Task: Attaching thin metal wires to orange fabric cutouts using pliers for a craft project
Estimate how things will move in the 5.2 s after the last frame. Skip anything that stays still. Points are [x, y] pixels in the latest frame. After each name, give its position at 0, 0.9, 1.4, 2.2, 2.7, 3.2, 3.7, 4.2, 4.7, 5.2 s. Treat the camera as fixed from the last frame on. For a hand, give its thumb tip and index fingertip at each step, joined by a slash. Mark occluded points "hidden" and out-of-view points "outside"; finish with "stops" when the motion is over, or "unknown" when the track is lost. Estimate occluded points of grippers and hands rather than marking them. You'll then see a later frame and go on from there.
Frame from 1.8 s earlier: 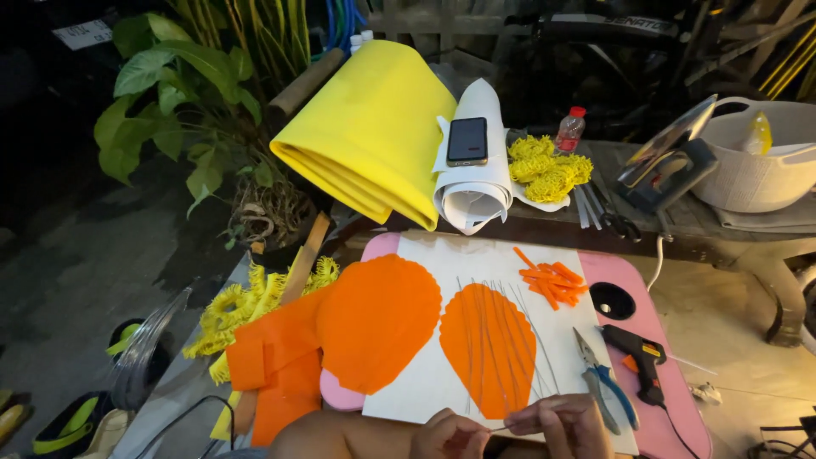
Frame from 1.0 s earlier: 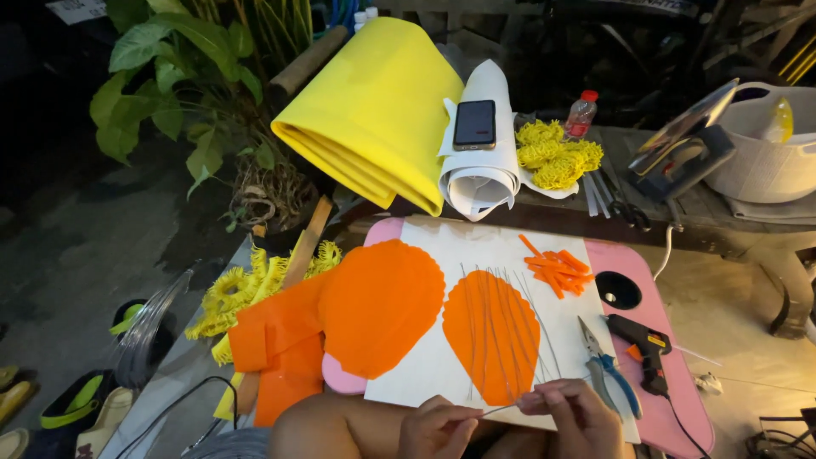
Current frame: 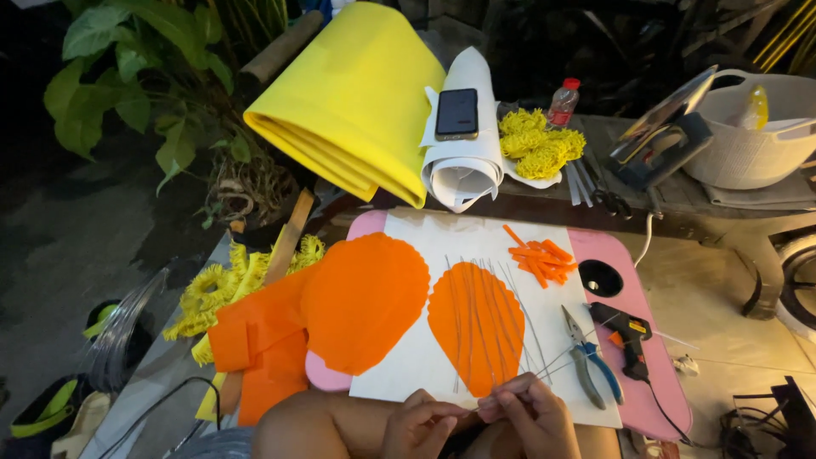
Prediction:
short thin metal wire: [529, 380] [524, 379] [487, 335] [456, 309] [451, 311] [436, 305] stops
long thin metal wire: [474, 409] [468, 406] [439, 376] hidden hidden hidden [406, 449] outside outside outside
left hand: [452, 424]/[461, 415] [447, 423]/[450, 418] [426, 399]/[425, 393] [268, 376]/[266, 381] outside unknown
right hand: [507, 395]/[502, 396] [506, 390]/[502, 391] [468, 349]/[463, 351] [450, 335]/[457, 307] [445, 334]/[445, 315] [434, 357]/[436, 341] outside outside outside outside

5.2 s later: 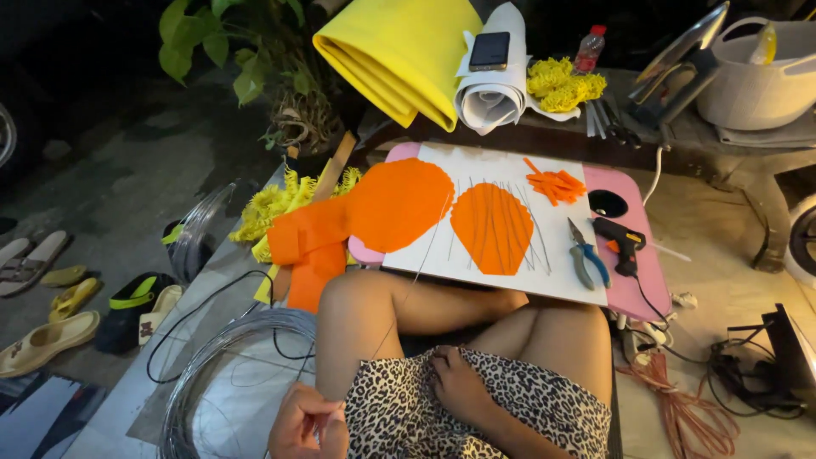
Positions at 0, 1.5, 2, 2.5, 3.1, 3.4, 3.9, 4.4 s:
long thin metal wire: [402, 306] [467, 255] [447, 242] [437, 246] [437, 250] [442, 232] [442, 229] [444, 224]
left hand: [338, 418]/[333, 419] [415, 319]/[408, 313] [418, 292]/[414, 284] [409, 298]/[405, 292] [403, 305]/[394, 298] [409, 286]/[406, 278] [410, 277]/[409, 270] [410, 276]/[409, 266]

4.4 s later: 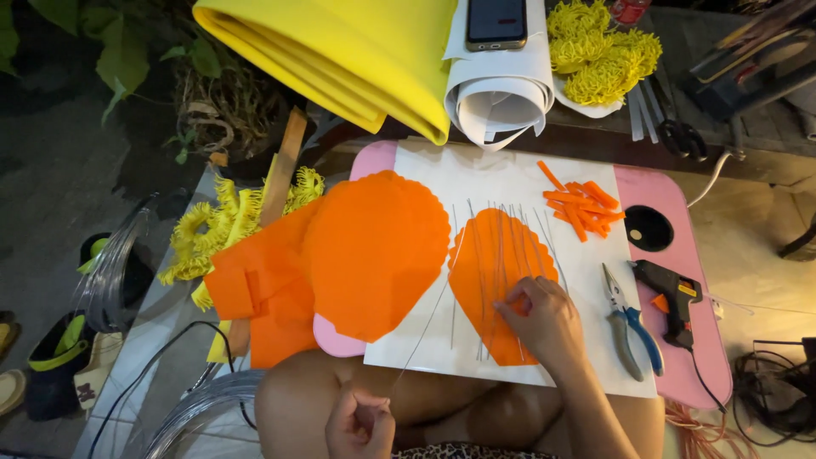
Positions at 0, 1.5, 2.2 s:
blue-handled needle-nose pliers: [625, 316] [619, 320] [455, 402]
long thin metal wire: [431, 319] [416, 326] [416, 351]
left hand: [385, 421]/[382, 412] [404, 368]/[400, 370] [400, 397]/[394, 397]
right hand: [501, 307]/[515, 306] [606, 343]/[641, 330] [452, 440]/[440, 412]

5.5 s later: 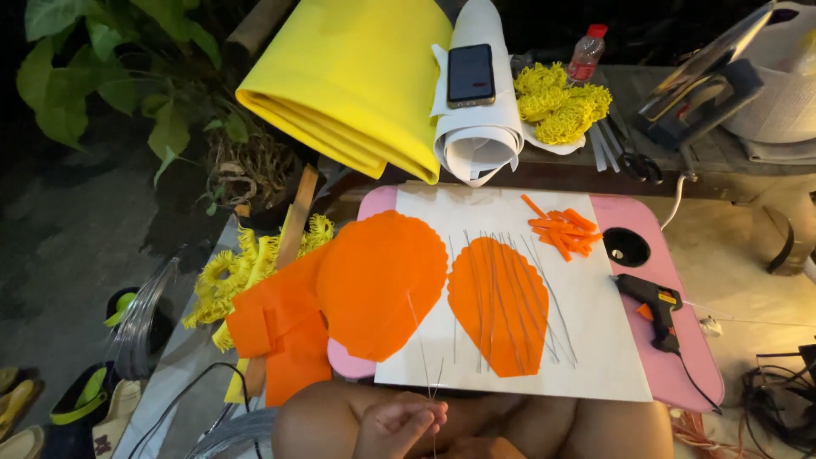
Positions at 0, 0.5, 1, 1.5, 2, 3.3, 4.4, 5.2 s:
blue-handled needle-nose pliers: hidden hidden [466, 411] [483, 387] [475, 286] [450, 291] [449, 288] [461, 396]
long thin metal wire: [425, 363] [410, 358] [416, 349] [413, 357] [410, 365] [410, 365] [410, 370] [408, 422]
short thin metal wire: [437, 382] [423, 380] [434, 372] [451, 387] [466, 302] [464, 303] [464, 301] [476, 302]
left hand: [429, 419]/[439, 411] [412, 415]/[420, 411] [427, 406]/[434, 399] [433, 404]/[438, 397] [405, 399]/[408, 399] [404, 403]/[406, 404] [405, 404]/[406, 405] [416, 434]/[413, 436]

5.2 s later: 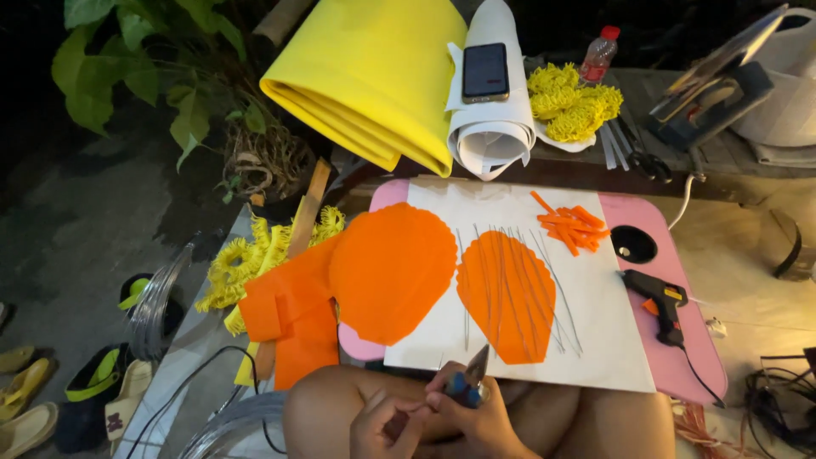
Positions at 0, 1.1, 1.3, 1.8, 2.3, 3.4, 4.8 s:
blue-handled needle-nose pliers: [471, 382] [780, 415] [776, 398] [663, 420] [599, 453] [568, 408] [568, 404]
long thin metal wire: [418, 405] [554, 410] [582, 389] [533, 415] outside [497, 442] [502, 419]
left hand: [426, 417]/[423, 419] outside outside outside/[295, 448] outside outside/[478, 456] [482, 439]/[484, 440]
right hand: [435, 404]/[435, 397] [799, 387]/[802, 375] [754, 378]/[761, 374] [605, 406]/[611, 403] [545, 449]/[549, 440] [527, 416]/[531, 408] [530, 406]/[538, 399]

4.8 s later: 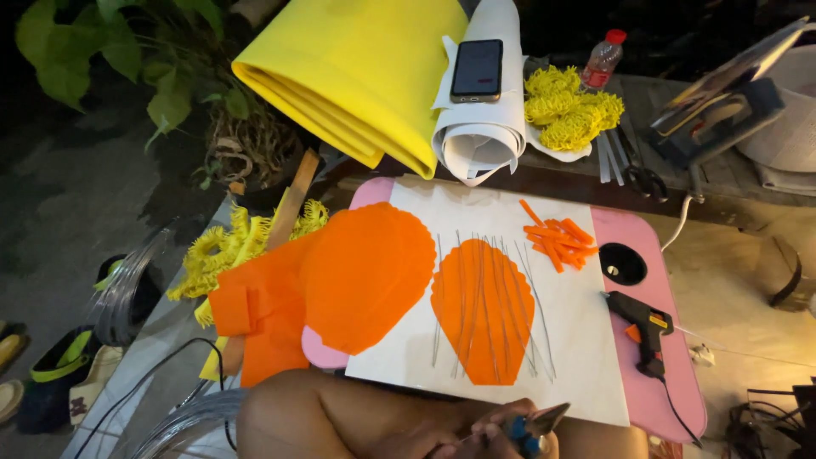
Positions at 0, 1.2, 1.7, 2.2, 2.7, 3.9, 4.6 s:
blue-handled needle-nose pliers: [532, 431] [555, 417] [588, 422] [647, 386] [586, 327] [579, 336] [579, 336]
long thin metal wire: [465, 437] [478, 415] [507, 422] [544, 407] [397, 313] [433, 322] [431, 302]
left hand: [444, 454]/[446, 455] [435, 379]/[441, 379] [479, 432]/[487, 427] [415, 432]/[427, 428] [374, 390]/[382, 380] [413, 375]/[414, 368] [411, 367]/[413, 359]
right hand: [493, 428]/[502, 421] [515, 415]/[521, 408] [556, 411]/[557, 413] [624, 387]/[630, 376] [578, 346]/[597, 322] [460, 286]/[462, 282] [438, 239]/[444, 241]

